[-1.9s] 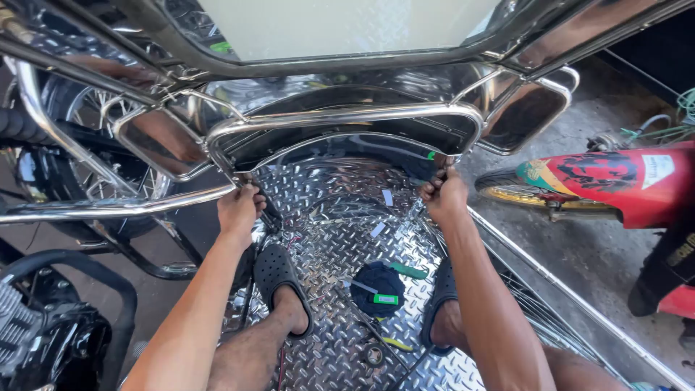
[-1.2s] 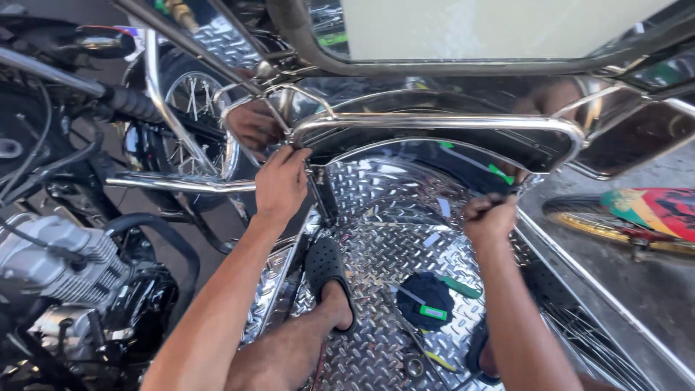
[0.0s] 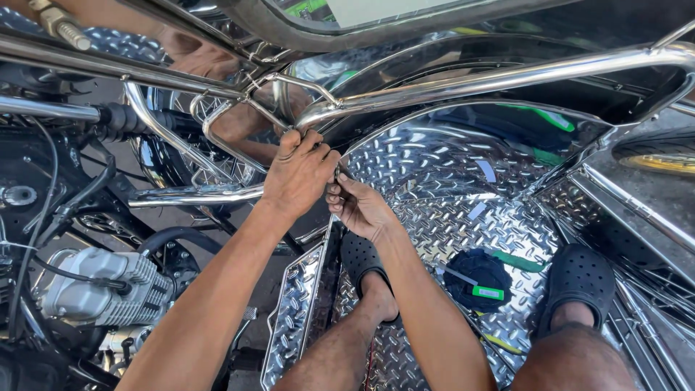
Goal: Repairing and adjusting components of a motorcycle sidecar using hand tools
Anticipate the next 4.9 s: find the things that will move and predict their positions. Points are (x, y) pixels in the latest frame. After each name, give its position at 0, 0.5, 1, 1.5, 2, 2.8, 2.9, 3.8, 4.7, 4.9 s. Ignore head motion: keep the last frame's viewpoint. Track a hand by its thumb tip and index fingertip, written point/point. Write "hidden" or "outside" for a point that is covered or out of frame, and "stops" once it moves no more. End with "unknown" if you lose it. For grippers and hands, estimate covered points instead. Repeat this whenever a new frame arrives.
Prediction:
left hand: (329, 161)/(328, 161) (325, 162)/(327, 164) (329, 162)/(328, 164) (332, 166)/(330, 164) (325, 160)/(326, 163) (322, 161)/(325, 163) (323, 159)/(325, 162) (321, 161)/(324, 163) (320, 160)/(326, 158) (326, 158)/(341, 140)
right hand: (339, 176)/(331, 181) (337, 174)/(328, 182) (342, 175)/(332, 182) (339, 174)/(332, 182) (345, 176)/(330, 179) (342, 175)/(333, 185) (345, 172)/(335, 182) (342, 173)/(331, 179) (334, 189)/(341, 190) (352, 203)/(363, 204)

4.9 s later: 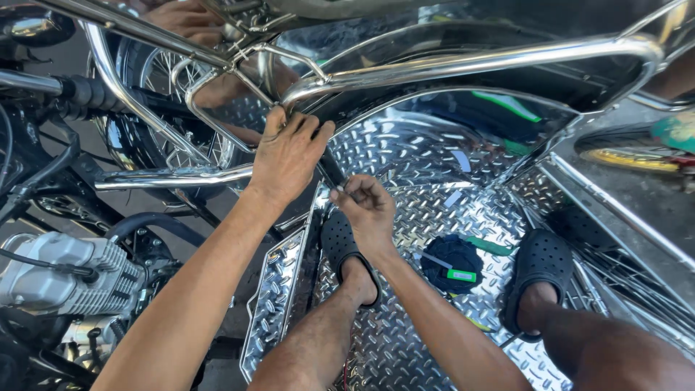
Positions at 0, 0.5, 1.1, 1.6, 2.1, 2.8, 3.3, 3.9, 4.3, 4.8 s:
small silver hex bolt: hidden (407, 248) (472, 175) (520, 122) hidden hidden hidden (319, 167) (325, 161) (326, 160)
left hand: (311, 144)/(328, 126) (413, 249)/(421, 240) (478, 155)/(489, 153) (552, 117)/(549, 103) (542, 122)/(542, 101) (540, 121)/(541, 98) (338, 134)/(356, 121) (303, 151)/(309, 148) (302, 150)/(311, 148) (296, 153)/(307, 146)
right hand: (337, 190)/(348, 191) (396, 261)/(406, 251) (510, 192)/(491, 195) (494, 188)/(497, 188) (486, 193)/(497, 189) (489, 201)/(496, 199) (385, 191)/(387, 188) (314, 172)/(316, 177) (320, 166)/(321, 169) (321, 166)/(324, 166)

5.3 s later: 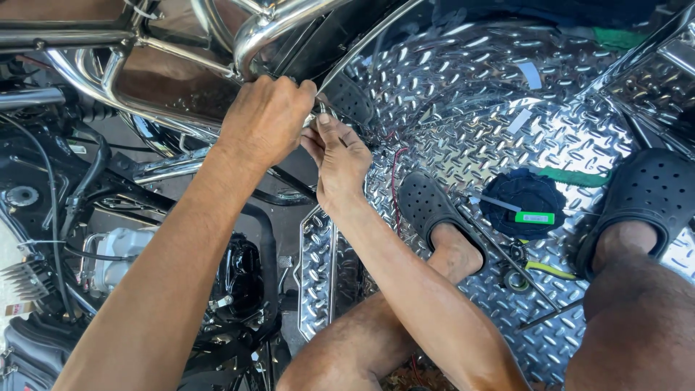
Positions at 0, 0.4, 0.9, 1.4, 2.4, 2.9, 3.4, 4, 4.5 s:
metal T-handle socket wrench: (510, 261) (510, 261) (510, 261) (510, 261) (510, 261) (510, 261) (510, 261) (384, 259) (329, 244)
left hand: (285, 121)/(295, 104) (291, 113)/(301, 100) (292, 116)/(302, 98) (292, 113)/(300, 96) (297, 110)/(299, 106) (334, 127)/(339, 121) (317, 114)/(331, 113) (316, 231)/(337, 220) (278, 315)/(268, 308)
right hand: (322, 117)/(320, 120) (320, 113)/(320, 117) (330, 113)/(314, 121) (340, 116)/(318, 126) (336, 108)/(308, 120) (459, 144)/(459, 144) (515, 288)/(531, 270) (384, 282)/(384, 283) (325, 260)/(329, 264)

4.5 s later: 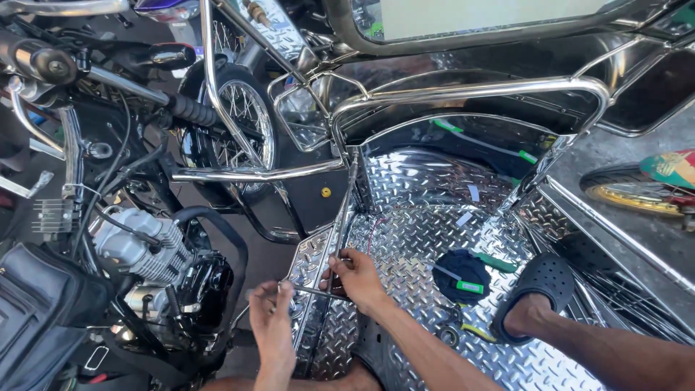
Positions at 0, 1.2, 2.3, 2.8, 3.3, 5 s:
metal T-handle socket wrench: (339, 244) (336, 238) (342, 225) (344, 214) (343, 217) hidden
left hand: (289, 285)/(276, 284) (339, 295)/(313, 282) (330, 299)/(345, 288) (336, 287)/(329, 273) (326, 288)/(338, 275) (226, 270)/(216, 258)
right hand: (330, 259)/(331, 263) (336, 248)/(327, 246) (329, 234)/(328, 241) (334, 235)/(331, 238) (332, 236)/(327, 234) unknown

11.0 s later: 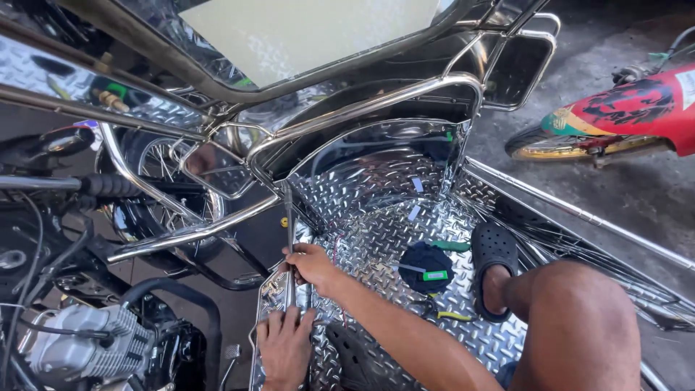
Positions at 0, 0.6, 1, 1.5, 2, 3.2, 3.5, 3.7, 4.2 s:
metal T-handle socket wrench: (290, 255) (285, 255) (290, 257) (299, 253) (295, 258) (295, 265) (293, 259) (295, 259) (336, 282)
left hand: (298, 329)/(305, 315) (291, 330)/(285, 331) (289, 332)/(289, 330) (297, 295)/(309, 278) (302, 272)/(306, 281) (303, 269)/(300, 274) (302, 268)/(300, 272) (302, 267)/(303, 268) (344, 290)/(346, 289)
right hand: (288, 258)/(280, 253) (286, 257)/(278, 254) (305, 277)/(299, 270) (313, 318)/(295, 318) (283, 329)/(300, 325) (295, 329)/(314, 323) (306, 316)/(286, 324) (307, 314)/(291, 325) (355, 330)/(338, 337)

